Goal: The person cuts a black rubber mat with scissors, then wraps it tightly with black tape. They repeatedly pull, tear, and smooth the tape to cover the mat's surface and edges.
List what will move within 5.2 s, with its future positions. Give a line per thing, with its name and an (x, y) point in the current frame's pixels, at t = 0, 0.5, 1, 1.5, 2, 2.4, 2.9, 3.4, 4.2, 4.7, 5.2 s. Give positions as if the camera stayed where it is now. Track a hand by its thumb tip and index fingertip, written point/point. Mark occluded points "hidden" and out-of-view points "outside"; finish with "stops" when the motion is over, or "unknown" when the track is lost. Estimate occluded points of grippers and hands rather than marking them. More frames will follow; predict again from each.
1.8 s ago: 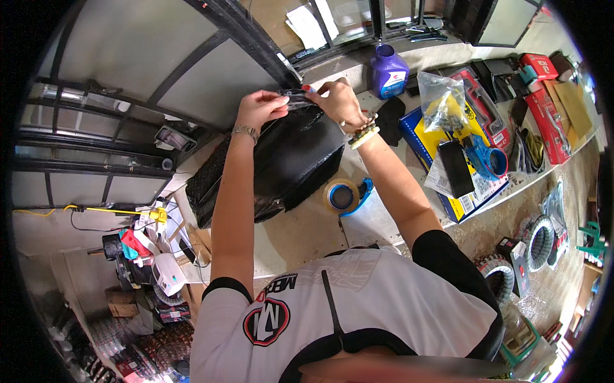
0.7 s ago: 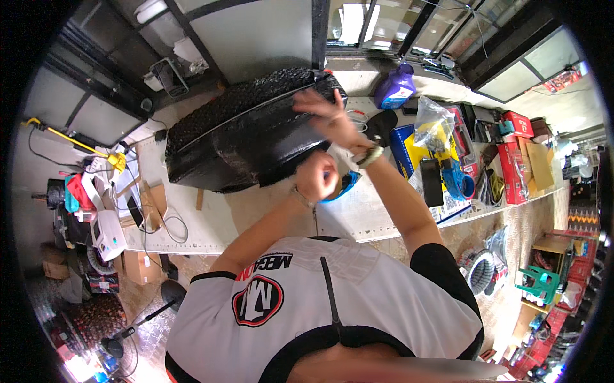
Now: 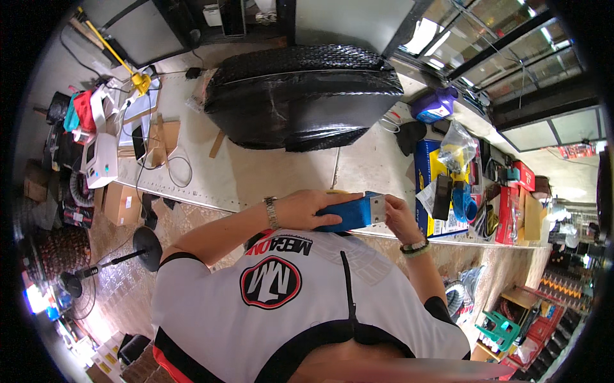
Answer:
large black plastic-wrapped package: (301, 100) (301, 100) (301, 100) (301, 100) (301, 100) (303, 112) (299, 110) (300, 106) (305, 108) (298, 108) (303, 105)
blue tape dispenser with tape roll: (349, 212) (337, 168) (320, 155) (279, 124) (279, 124) (279, 124) (279, 124) (279, 124) (279, 124) (344, 163) (345, 188)
strip of clear tape: hidden (381, 171) (366, 130) (302, 83) (269, 46) (268, 83) (269, 86) hidden hidden hidden hidden
left hand: (340, 223)/(362, 194) (343, 183)/(353, 158) (348, 126)/(383, 141) (241, 88)/(281, 91) (233, 48)/(233, 53) (230, 86)/(230, 94) (232, 95)/(214, 101) (234, 101)/(233, 77) (225, 127)/(236, 118) (348, 179)/(354, 155) (328, 193)/(345, 174)
right hand: (383, 201)/(373, 203) (404, 191)/(401, 187) (431, 135)/(414, 129) (396, 72)/(362, 65) (301, 30)/(306, 36) (307, 71)/(318, 80) (312, 81)/(348, 64) (305, 89)/(299, 79) (253, 131)/(245, 101) (320, 112)/(331, 79) (373, 181)/(375, 171)

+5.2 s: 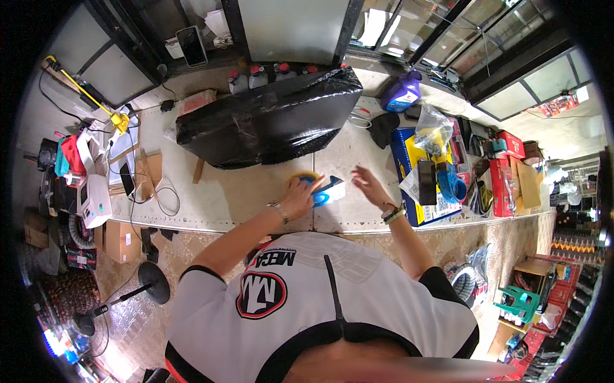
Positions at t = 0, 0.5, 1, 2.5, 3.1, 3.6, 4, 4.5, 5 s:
blue tape dispenser with tape roll: (316, 190) (300, 227) (308, 182) hidden hidden (324, 164) stops
strip of clear tape: hidden hidden (353, 173) (311, 139) (333, 151) (334, 186) (326, 191) stops
left hand: (309, 199)/(323, 178) (313, 227)/(322, 194) (313, 191)/(319, 167) (328, 159)/(349, 141) (317, 156)/(331, 139) (325, 181)/(331, 171) (321, 158)/(338, 152) (329, 165)/(334, 159) (330, 168)/(331, 170)
right hand: (353, 180)/(354, 170) (351, 190)/(348, 193) (370, 178)/(373, 172) (354, 99)/(345, 120) (374, 109)/(375, 133) (391, 152)/(377, 195) (380, 238)/(357, 224) (383, 242)/(352, 230) (375, 239)/(349, 227)

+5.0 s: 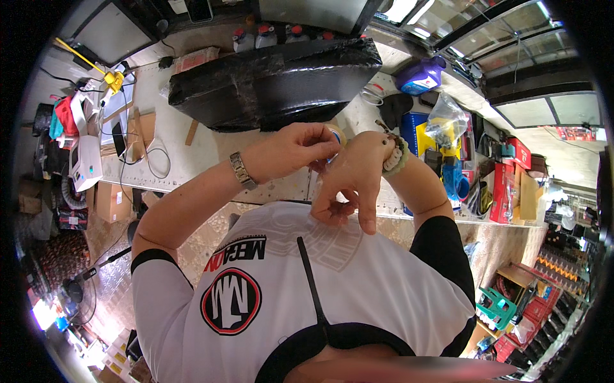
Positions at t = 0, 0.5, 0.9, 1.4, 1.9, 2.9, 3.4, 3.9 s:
strip of clear tape: (324, 174) (303, 124) (309, 105) (311, 80) (320, 52) (335, 58) hidden hidden
left hand: (336, 150)/(336, 151) (264, 104)/(266, 110) (263, 87)/(251, 71) (247, 52)/(228, 54) (258, 40)/(251, 36) (303, 73)/(307, 50) (293, 83)/(305, 66) (337, 163)/(347, 140)
right hand: (374, 239)/(348, 219) (427, 182)/(375, 187) (404, 140)/(380, 137) (382, 106)/(380, 108) (381, 45)/(382, 49) (361, 49)/(372, 57) (363, 57)/(377, 48) (368, 44)/(366, 41)

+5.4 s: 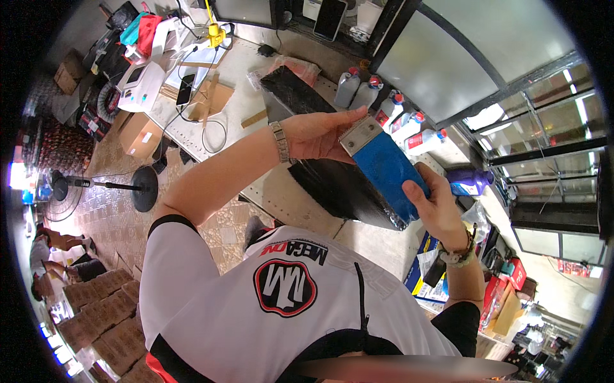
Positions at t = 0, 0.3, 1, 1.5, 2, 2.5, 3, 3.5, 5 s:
large black plastic-wrapped package: (331, 172) (331, 172) (321, 154) (332, 164) (354, 170) (339, 155) (328, 154) (314, 104) (369, 144)
blue tape dispenser with tape roll: (386, 170) (369, 152) (353, 133) (434, 246) (422, 243) (405, 239) (410, 244) stops
left hand: (364, 111)/(374, 131) (341, 106)/(349, 119) (275, 64)/(264, 57) (283, 63)/(271, 47) (386, 228)/(405, 204) (397, 231)/(410, 214) (243, 117)/(250, 116) (263, 126)/(278, 117) (304, 88)/(297, 85)
right hand: (402, 181)/(409, 189) (378, 173)/(385, 173) (356, 132)/(365, 145) (434, 257)/(439, 258) (415, 247)/(429, 250) (394, 242)/(414, 240) (299, 130)/(333, 95) (343, 139)/(385, 92) (406, 221)/(441, 215)

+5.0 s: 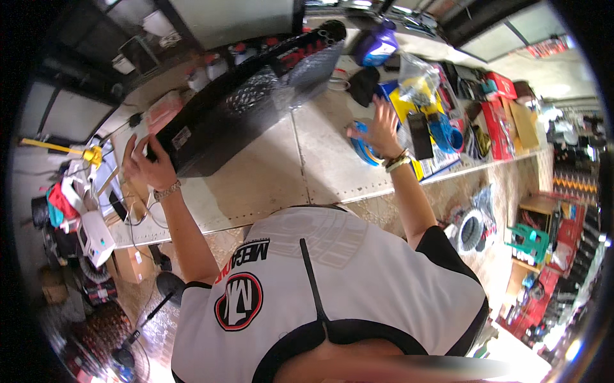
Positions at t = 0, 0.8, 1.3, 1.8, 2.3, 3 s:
blue tape dispenser with tape roll: (366, 143) (329, 139) (292, 140) (300, 142) (316, 130) (271, 146)
strip of clear tape: hidden hidden hidden (353, 130) (340, 138) (276, 148)
left hand: (154, 134)/(148, 138) (317, 129)/(315, 102) (302, 135)/(302, 103) (302, 146)/(316, 121) (325, 140)/(331, 115) (252, 160)/(261, 147)
right hand: (351, 128)/(376, 95) (313, 163)/(347, 126) (333, 120)/(324, 121) (373, 124)/(367, 123) (340, 145)/(338, 139) (314, 103)/(301, 133)

